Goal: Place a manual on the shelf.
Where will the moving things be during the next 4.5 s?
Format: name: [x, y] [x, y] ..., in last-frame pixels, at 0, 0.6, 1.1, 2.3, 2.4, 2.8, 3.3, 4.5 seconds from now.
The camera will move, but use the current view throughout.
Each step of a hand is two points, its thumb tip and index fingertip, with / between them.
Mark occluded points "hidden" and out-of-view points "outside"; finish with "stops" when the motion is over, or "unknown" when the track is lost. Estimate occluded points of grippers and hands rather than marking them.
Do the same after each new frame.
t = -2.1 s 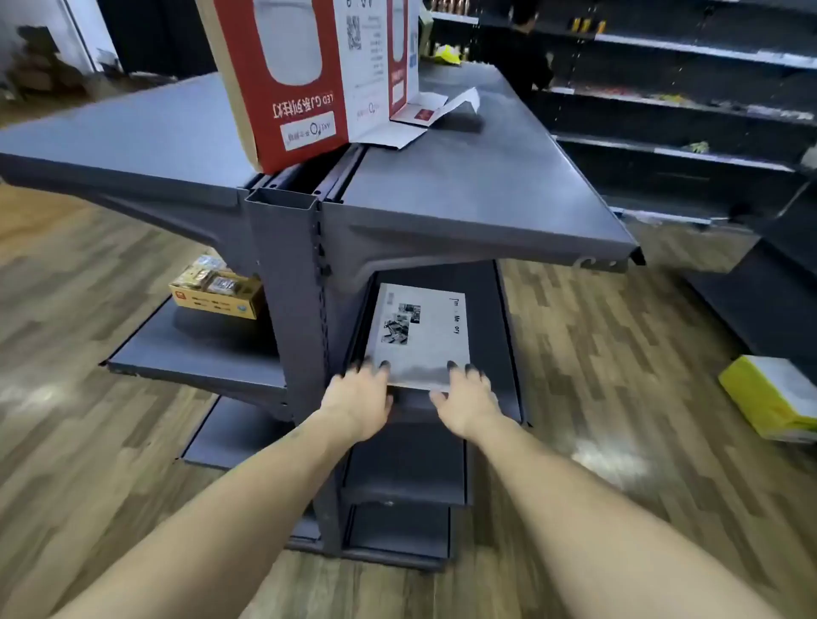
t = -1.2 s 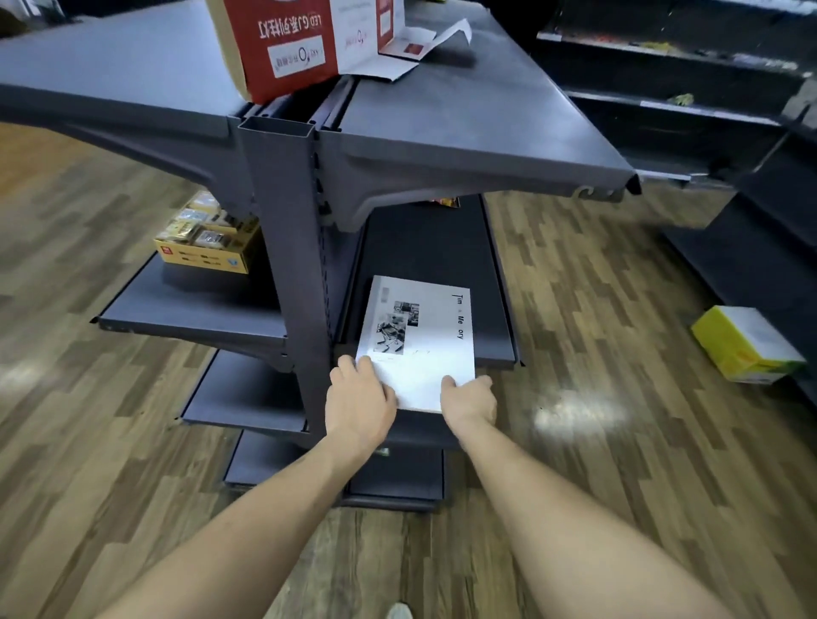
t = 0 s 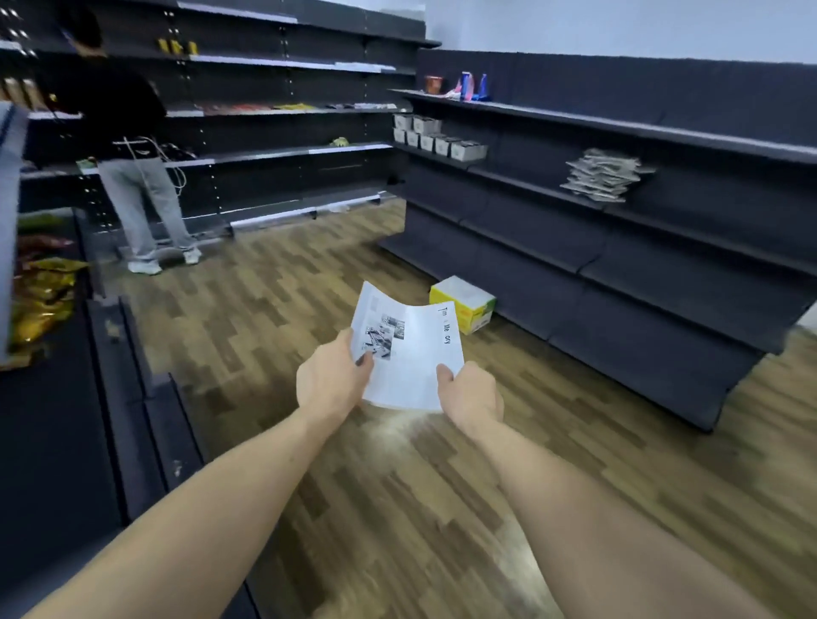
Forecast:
white manual with small photo collage: [407, 352] [504, 282] [500, 236] [524, 192] [524, 186] [530, 173] [552, 172] [583, 163]
left hand: [365, 347]/[353, 340] [471, 274]/[463, 264] [475, 233]/[467, 232] [508, 190]/[507, 188] [509, 185]/[508, 183] [515, 171]/[516, 170] [538, 170]/[538, 168] [570, 163]/[568, 161]
right hand: [449, 363]/[462, 379] [533, 297]/[540, 313] [522, 249]/[528, 263] [540, 200]/[540, 212] [540, 194]/[540, 206] [543, 181]/[546, 192] [564, 180]/[566, 190] [596, 171]/[598, 181]

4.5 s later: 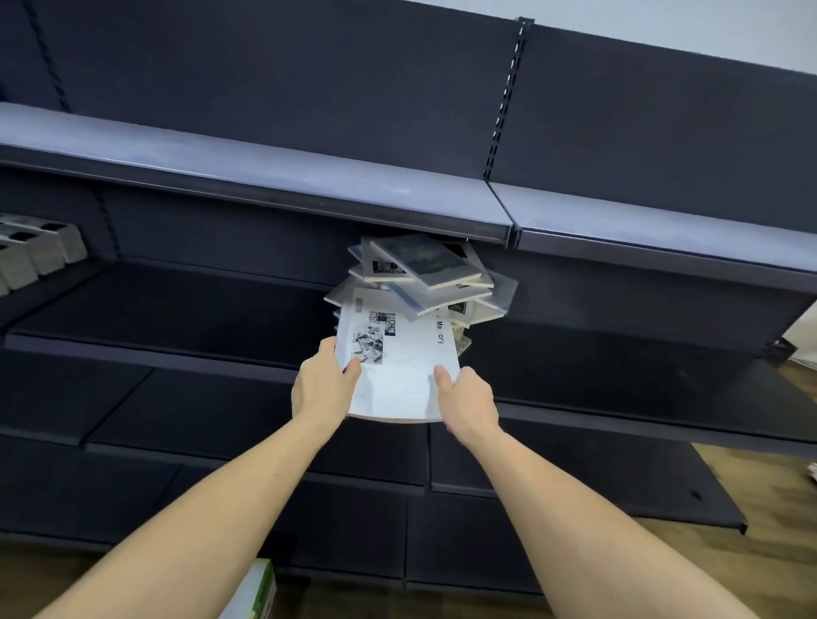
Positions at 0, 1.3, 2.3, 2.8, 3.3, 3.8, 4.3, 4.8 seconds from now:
white manual with small photo collage: [397, 356] [419, 297] [642, 365] [717, 422] [716, 428] [707, 417] [713, 406] [719, 397]
left hand: [352, 355]/[337, 340] [376, 282]/[363, 269] [633, 340]/[618, 329] [720, 394]/[699, 375] [719, 401]/[702, 392] [714, 394]/[695, 389] [782, 424]/[737, 392] [776, 428]/[749, 391]
right hand: [439, 366]/[450, 389] [462, 301]/[471, 320] [726, 387]/[724, 411] outside [808, 446]/[815, 470] [795, 422]/[799, 439] [812, 427]/[813, 430] [803, 434]/[800, 410]

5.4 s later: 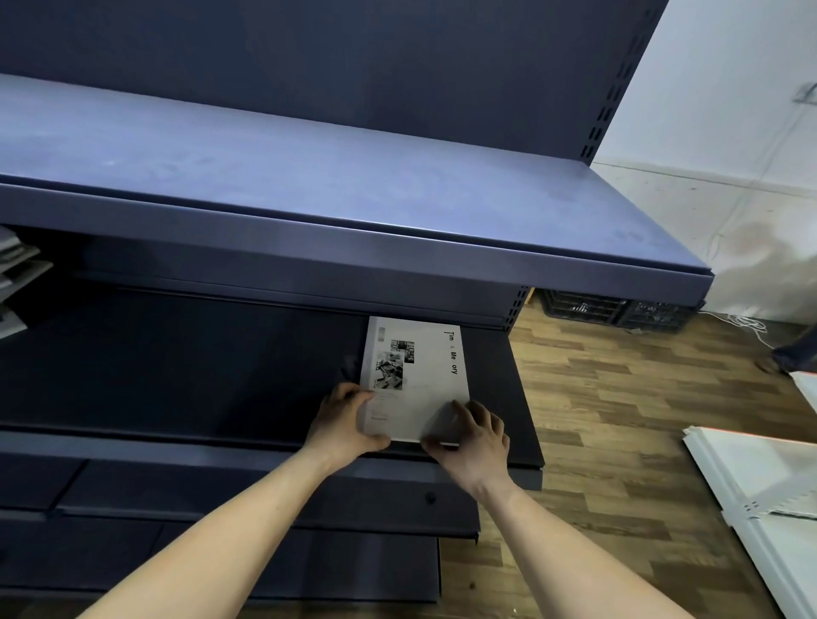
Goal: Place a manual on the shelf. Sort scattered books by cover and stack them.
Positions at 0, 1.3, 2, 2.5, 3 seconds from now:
left hand: [391, 438]/[372, 389] [37, 511]/[40, 471] outside outside outside
right hand: [421, 436]/[453, 399] [180, 475]/[216, 426] outside outside outside

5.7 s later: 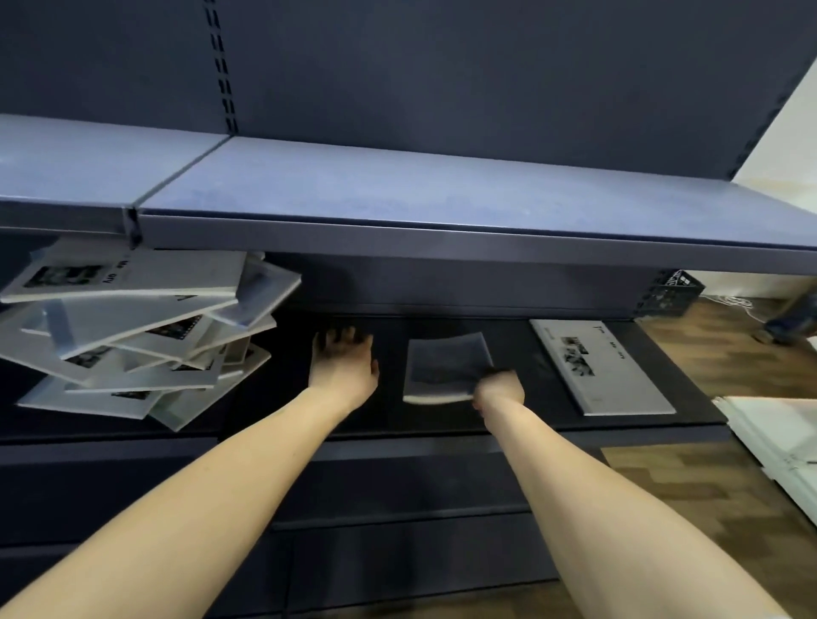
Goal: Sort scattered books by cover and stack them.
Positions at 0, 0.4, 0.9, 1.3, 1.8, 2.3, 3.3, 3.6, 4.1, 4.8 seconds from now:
small book with blue landscape cover: [447, 368] [430, 368] [412, 361] stops
white Time & Memory book: [131, 273] [131, 273] [131, 273] [131, 273] [131, 273] [131, 273] [108, 270] [115, 280] [128, 288] [113, 284]
left hand: [374, 357]/[367, 333] [383, 376]/[374, 358] [366, 372]/[358, 361] [366, 374]/[359, 364] [348, 342]/[344, 320] [280, 304]/[276, 267] [147, 336]/[90, 294] [130, 355]/[119, 306] [92, 370]/[95, 311] [189, 324]/[181, 304]
right hand: [488, 378]/[498, 376] [461, 387]/[468, 377] [410, 403]/[452, 345] [409, 403]/[431, 368] [386, 354]/[402, 336] [313, 312]/[333, 289] [173, 321]/[178, 295] [126, 322]/[146, 305] [187, 300]/[257, 283] [232, 311]/[241, 303]

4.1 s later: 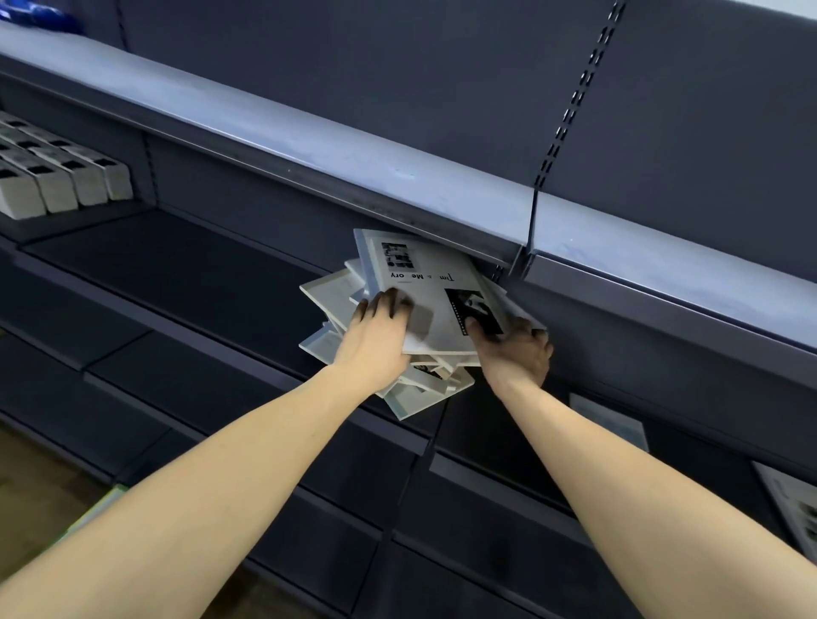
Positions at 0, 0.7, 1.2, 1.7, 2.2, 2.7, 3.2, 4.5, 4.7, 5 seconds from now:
white Time & Memory book: [431, 292] [428, 286] [432, 294] [436, 298] [446, 292] [454, 310] [466, 301] [400, 314] [408, 315] [445, 333]
white Time & Memory book with bluish spine: [416, 316] [416, 316] [416, 316] [416, 316] [416, 316] [416, 316] [398, 296] hidden hidden hidden
left hand: [392, 349]/[408, 303] [473, 341]/[467, 320] [438, 348]/[424, 304] [422, 347]/[408, 312] [393, 348]/[412, 314] [389, 344]/[396, 304] [377, 332]/[374, 294] [353, 312]/[357, 302] [359, 304]/[365, 281] [396, 326]/[404, 299]
right hand: [472, 318]/[519, 321] [516, 345]/[516, 338] [468, 365]/[474, 345] [457, 343]/[447, 335] [429, 319]/[476, 328] [449, 349]/[467, 339] [501, 349]/[512, 329] [452, 352]/[450, 347] [447, 356]/[449, 351] [494, 378]/[488, 366]

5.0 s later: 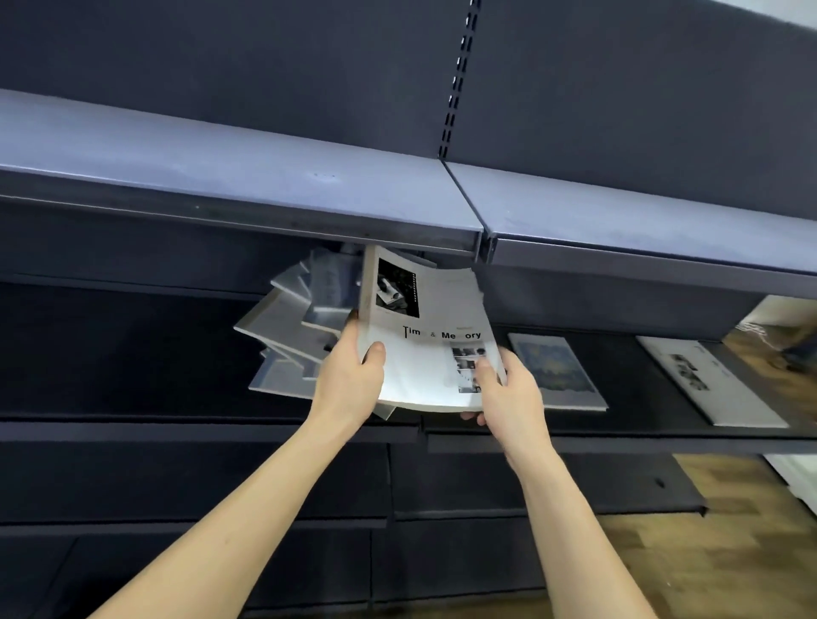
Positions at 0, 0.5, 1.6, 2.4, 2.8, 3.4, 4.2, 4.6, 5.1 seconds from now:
white Time & Memory book: [426, 333] [558, 385] [747, 453] [734, 407] [733, 393] [719, 382] stops
left hand: [376, 341]/[369, 310] [511, 379]/[520, 340] [711, 453]/[710, 412] [708, 406]/[684, 381] [721, 396]/[689, 381] [727, 406]/[694, 387] [728, 405]/[701, 383] [740, 404]/[708, 382] [683, 473]/[645, 444]
right hand: [483, 359]/[474, 349] [614, 432]/[601, 420] outside [791, 448]/[783, 430] [792, 409]/[780, 400] [763, 409]/[754, 400] [763, 415]/[760, 397] [762, 400]/[746, 381] [701, 477]/[669, 438]

